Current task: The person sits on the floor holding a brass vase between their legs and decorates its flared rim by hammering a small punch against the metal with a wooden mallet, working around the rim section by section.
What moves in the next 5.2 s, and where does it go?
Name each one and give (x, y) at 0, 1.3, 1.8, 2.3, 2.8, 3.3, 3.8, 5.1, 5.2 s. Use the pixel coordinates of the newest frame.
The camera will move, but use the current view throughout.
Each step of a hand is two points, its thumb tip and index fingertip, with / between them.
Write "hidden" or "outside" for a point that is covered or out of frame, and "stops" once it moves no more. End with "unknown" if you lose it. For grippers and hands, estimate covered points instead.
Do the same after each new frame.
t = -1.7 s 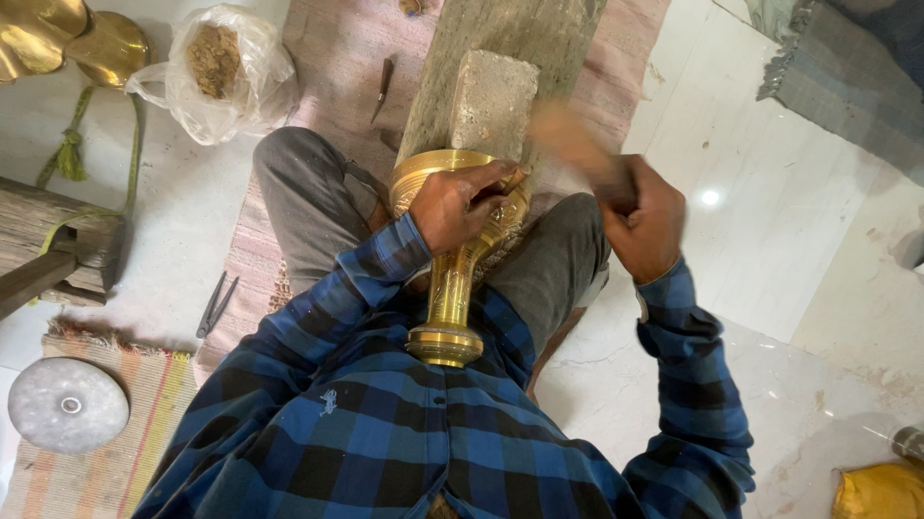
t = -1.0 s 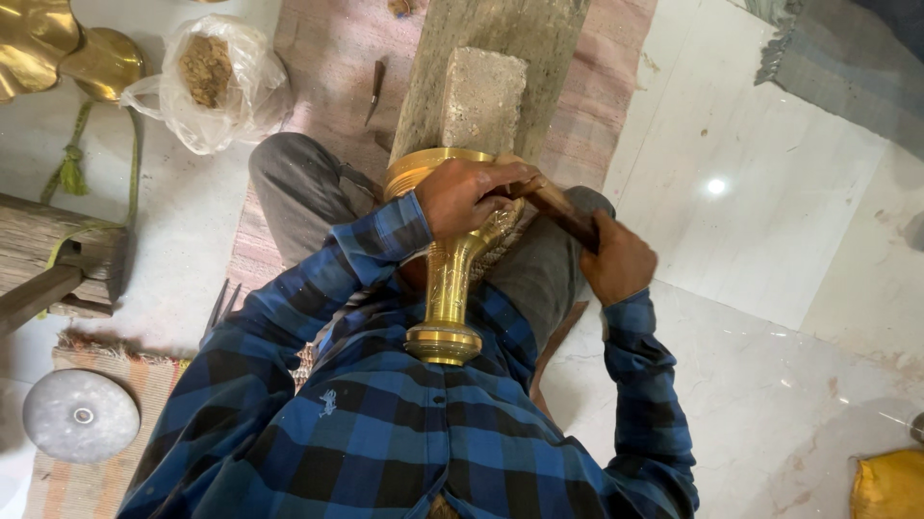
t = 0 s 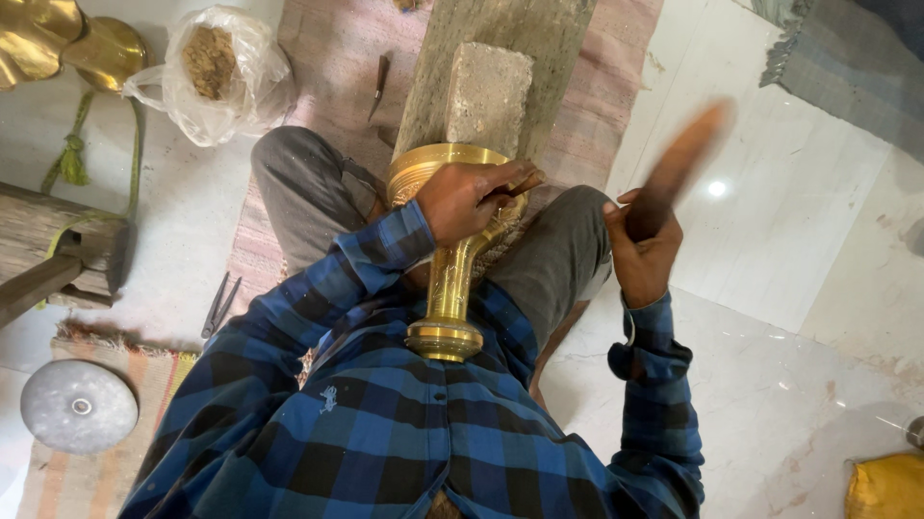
flat wooden mallet stick: (676, 170) (583, 126) (614, 100) (556, 160) (542, 146) (564, 63) (540, 113) (533, 124) (581, 67)
small metal punch: (520, 187) (500, 167) (496, 166) (482, 141) (487, 142) (497, 146) (495, 144) (500, 155) (501, 155)
left hand: (501, 200)/(529, 159) (496, 189)/(510, 147) (497, 186)/(498, 144) (489, 163)/(489, 112) (489, 171)/(483, 124) (494, 174)/(499, 127) (493, 174)/(500, 127) (497, 179)/(504, 132) (498, 182)/(504, 133)
right hand: (611, 208)/(623, 196) (589, 172)/(605, 157) (596, 159)/(609, 143) (597, 205)/(604, 181) (593, 173)/(596, 157) (568, 133)/(579, 116) (584, 156)/(591, 134) (593, 151)/(588, 133) (573, 133)/(585, 120)

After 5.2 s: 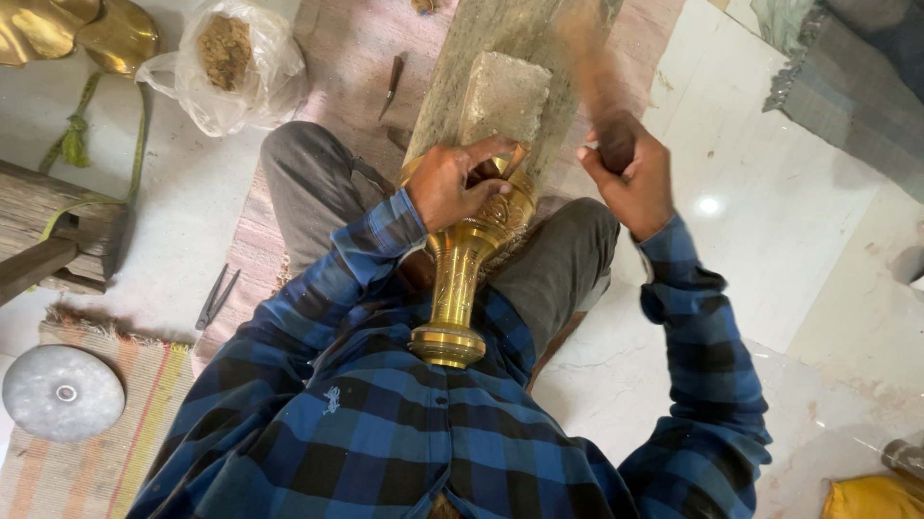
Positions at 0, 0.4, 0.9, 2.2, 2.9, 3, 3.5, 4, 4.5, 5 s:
flat wooden mallet stick: (596, 84) (550, 137) (554, 172) (556, 168) (543, 144) (551, 147) (500, 94) (518, 112) (512, 143) (531, 111)
small metal punch: (511, 164) (516, 168) (508, 157) (498, 145) (471, 159) (470, 160) (469, 164) stops
left hand: (506, 190)/(516, 143) (512, 188)/(532, 144) (510, 180)/(527, 128) (503, 168)/(512, 135) (486, 177)/(469, 144) (485, 177)/(469, 145) (490, 179)/(470, 149) stops
right hand: (584, 147)/(597, 135) (592, 186)/(597, 165) (596, 205)/(597, 182) (593, 211)/(601, 191) (618, 160)/(611, 142) (627, 153)/(613, 139) (583, 129)/(578, 94) (612, 141)/(596, 108) (613, 132)/(600, 117) (606, 153)/(610, 130)

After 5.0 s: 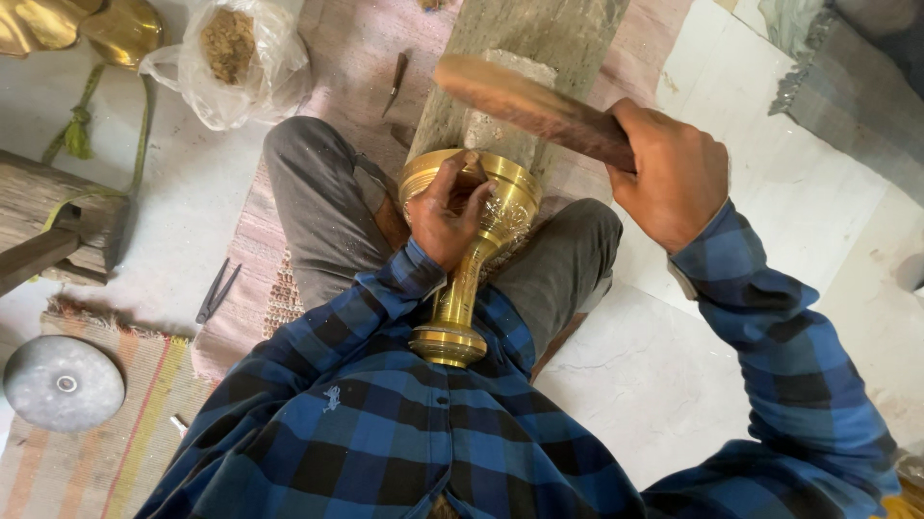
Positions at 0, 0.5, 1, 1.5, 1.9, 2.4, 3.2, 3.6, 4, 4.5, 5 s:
flat wooden mallet stick: (534, 111) (544, 148) (548, 220) (644, 203) (599, 203) (658, 213) (629, 270) (574, 267) (570, 271) (600, 290) (575, 280)
small metal punch: (472, 169) (468, 168) (529, 172) (541, 183) (539, 179) (539, 186) (544, 206) (542, 218) stops
left hand: (490, 185)/(472, 153) (487, 176)/(474, 145) (524, 194)/(555, 152) (528, 206)/(569, 167) (532, 201)/(568, 157) (520, 199)/(559, 170) (524, 216)/(571, 206) (522, 226)/(557, 218) (522, 223)/(552, 219) (522, 228)/(554, 222) (521, 232)/(551, 225)
right hand: (609, 154)/(613, 131) (647, 170)/(634, 152) (543, 270)/(564, 229) (607, 260)/(641, 220) (617, 254)/(642, 205) (616, 268)/(642, 219) (573, 300)/(616, 272) (560, 308)/(602, 278) (546, 321)/(580, 281) (565, 309)/(612, 288) (540, 318)/(584, 285)

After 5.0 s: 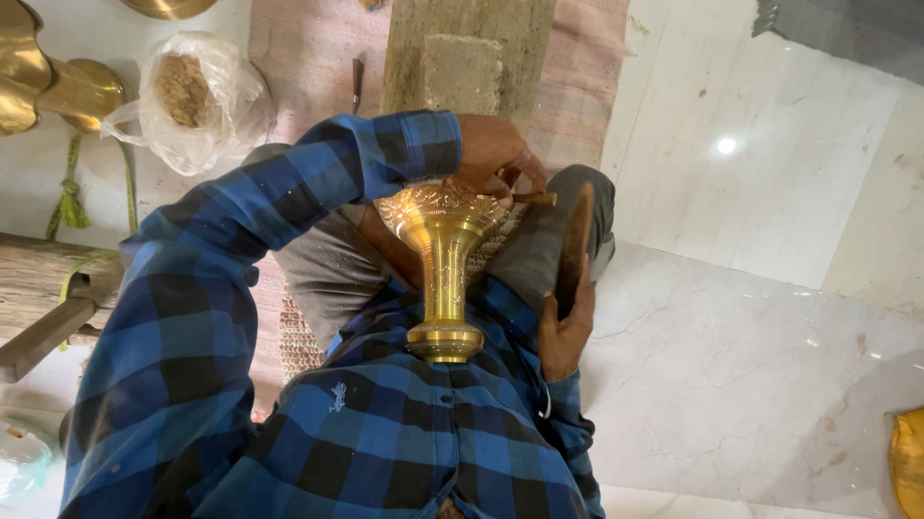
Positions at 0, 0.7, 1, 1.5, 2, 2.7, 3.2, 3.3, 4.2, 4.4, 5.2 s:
flat wooden mallet stick: (575, 251) (591, 264) (564, 257) (523, 244) (530, 243) (536, 226) (543, 219) (546, 216) (556, 208) (570, 216) (558, 147)
small metal punch: (530, 199) (529, 203) (527, 205) (503, 144) (432, 146) (386, 149) (381, 166) (381, 160) (374, 153) (374, 156) (442, 153)
left hand: (508, 214)/(538, 200) (503, 213)/(536, 202) (507, 207)/(539, 203) (502, 166)/(514, 131) (441, 166)/(441, 125) (395, 150)/(390, 128) (399, 172)/(382, 133) (396, 167)/(379, 130) (380, 151)/(376, 123) (379, 153)/(378, 128) (459, 163)/(437, 147)
right hand: (548, 296)/(584, 253) (551, 292)/(591, 257) (551, 292)/(589, 259) (519, 295)/(545, 255) (525, 289)/(547, 247) (522, 274)/(547, 236) (528, 271)/(548, 226) (529, 268)/(550, 227) (528, 253)/(553, 219) (537, 250)/(556, 219) (605, 208)/(608, 158)

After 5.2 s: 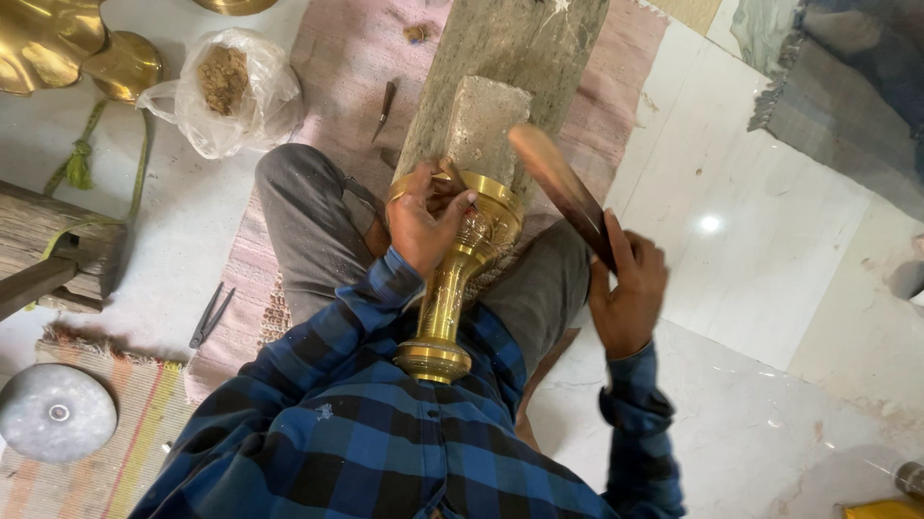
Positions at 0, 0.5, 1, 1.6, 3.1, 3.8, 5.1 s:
flat wooden mallet stick: (564, 195) (539, 150) (507, 149) (488, 127) (512, 153) (526, 141) (537, 180)
small metal punch: (456, 180) (453, 182) (455, 181) (456, 177) (474, 182) (480, 182) (487, 191)
left hand: (471, 192)/(452, 174) (471, 197)/(454, 171) (473, 196)/(457, 178) (472, 196)/(457, 174) (482, 200)/(474, 164) (483, 202)/(476, 166) (489, 207)/(487, 170)
right hand: (600, 259)/(610, 213) (628, 213)/(589, 161) (606, 189)/(546, 138) (595, 190)/(542, 132) (606, 216)/(564, 156) (610, 220)/(575, 163) (617, 238)/(584, 180)

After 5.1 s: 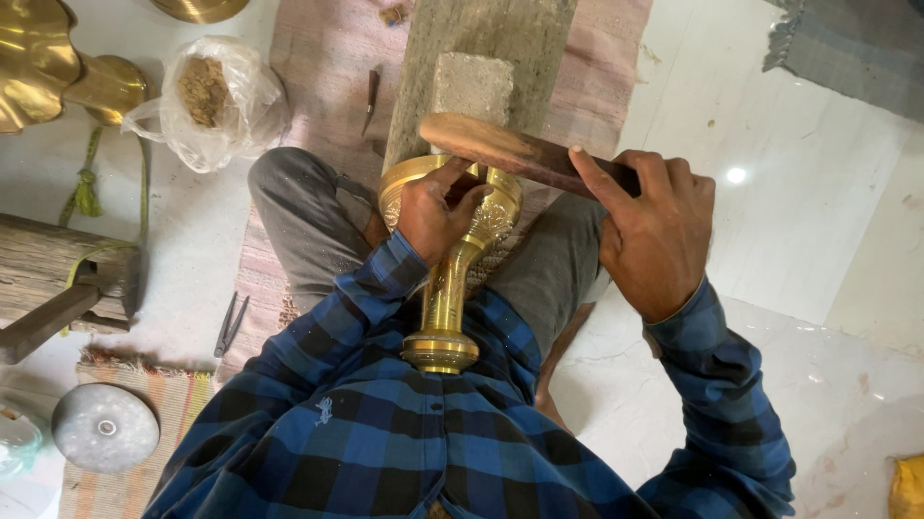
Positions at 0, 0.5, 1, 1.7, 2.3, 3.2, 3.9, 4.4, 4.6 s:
flat wooden mallet stick: (527, 156) (532, 150) (531, 155) (538, 166) (564, 141) (555, 164) (544, 177) stops
small metal punch: (481, 173) (486, 171) (491, 176) (491, 182) (496, 177) (498, 187) stops
left hand: (485, 189)/(478, 151) (488, 188)/(483, 148) (491, 193)/(488, 153) (494, 198)/(489, 161) (495, 201)/(494, 162) (493, 205)/(503, 165) stops
right hand: (618, 206)/(576, 150) (616, 205)/(584, 147) (612, 212)/(586, 152) (615, 224)/(591, 170) (611, 224)/(617, 165) (603, 242)/(609, 186) (611, 240)/(596, 185) (613, 248)/(598, 191) (612, 249)/(605, 189)

